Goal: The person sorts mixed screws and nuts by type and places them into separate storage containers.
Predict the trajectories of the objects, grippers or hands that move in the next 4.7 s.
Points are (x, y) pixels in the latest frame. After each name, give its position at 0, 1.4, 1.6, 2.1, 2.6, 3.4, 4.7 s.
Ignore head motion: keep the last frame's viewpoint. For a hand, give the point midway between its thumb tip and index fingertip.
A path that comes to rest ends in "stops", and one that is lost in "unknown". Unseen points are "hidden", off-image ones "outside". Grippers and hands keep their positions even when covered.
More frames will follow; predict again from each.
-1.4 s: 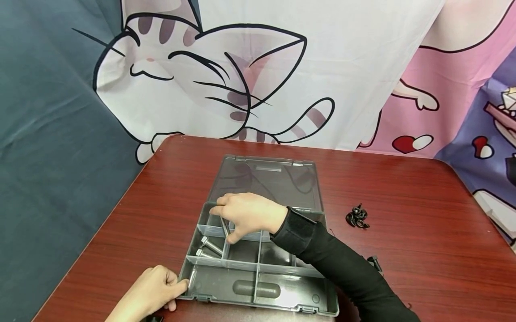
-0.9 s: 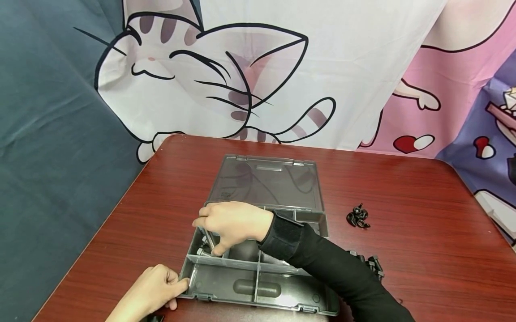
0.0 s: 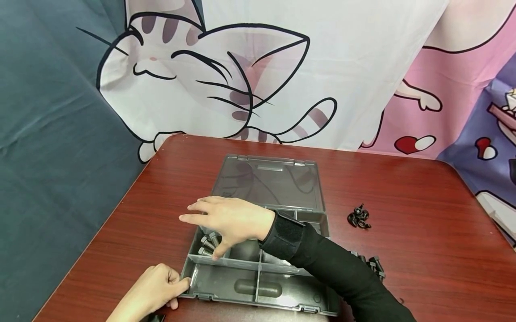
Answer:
right hand: (191, 240) (234, 217) (239, 213) (255, 207) (266, 203) (286, 200) (329, 206)

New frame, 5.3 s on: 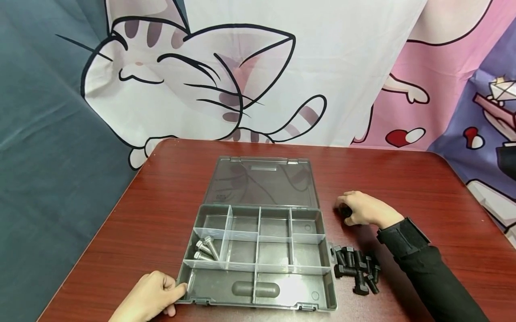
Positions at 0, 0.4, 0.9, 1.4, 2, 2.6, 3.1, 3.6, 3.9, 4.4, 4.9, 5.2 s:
small black fasteners: (344, 211) (346, 212) (349, 213) (349, 213) (347, 208) (330, 198) (316, 198) (301, 197) (292, 200) (280, 206) (267, 217) (256, 223)
right hand: (334, 215) (336, 214) (340, 216) (341, 217) (338, 212) (324, 201) (308, 202) (294, 203) (286, 205) (272, 210) (258, 219) (251, 227)

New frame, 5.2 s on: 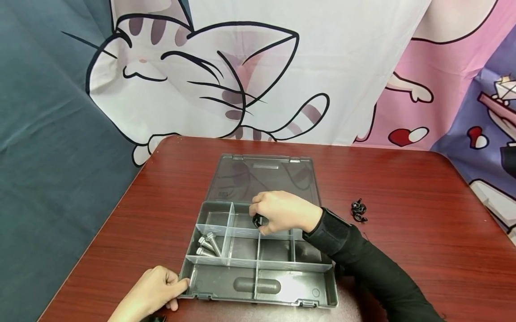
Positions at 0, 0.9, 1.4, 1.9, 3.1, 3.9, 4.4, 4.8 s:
small black fasteners: (258, 220) (241, 233) (240, 220) (243, 215) (236, 225) stops
right hand: (253, 225) (238, 238) (237, 225) (232, 215) (256, 204) (293, 196) (321, 190) (338, 192)

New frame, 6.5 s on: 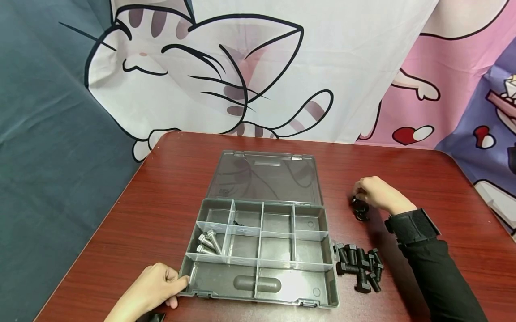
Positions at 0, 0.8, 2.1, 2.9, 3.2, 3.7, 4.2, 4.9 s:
small black fasteners: (355, 200) (337, 188) (291, 190) (263, 203) (255, 206) (245, 211) (249, 218) (249, 218)
right hand: (351, 196) (330, 187) (284, 188) (256, 200) (249, 203) (239, 206) (233, 203) (252, 193)

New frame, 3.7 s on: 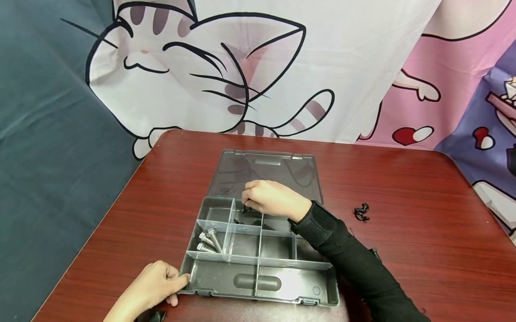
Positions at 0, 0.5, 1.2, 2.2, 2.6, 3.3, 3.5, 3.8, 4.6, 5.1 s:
right hand: (240, 205) (234, 201) (253, 192) (293, 183) (311, 185) (340, 199) (345, 202) (348, 206) (349, 211) (348, 206)

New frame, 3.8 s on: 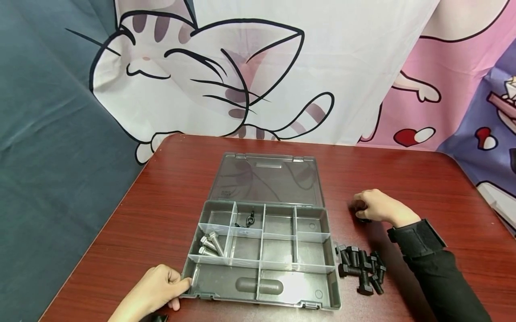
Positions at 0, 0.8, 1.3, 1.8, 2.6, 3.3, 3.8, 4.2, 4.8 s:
small black fasteners: (360, 207) (362, 208) (358, 206) (350, 204) (327, 197) (299, 196) (283, 196) (263, 201) (249, 211)
right hand: (349, 208) (351, 213) (349, 208) (342, 202) (320, 196) (293, 195) (276, 195) (258, 199) (243, 206)

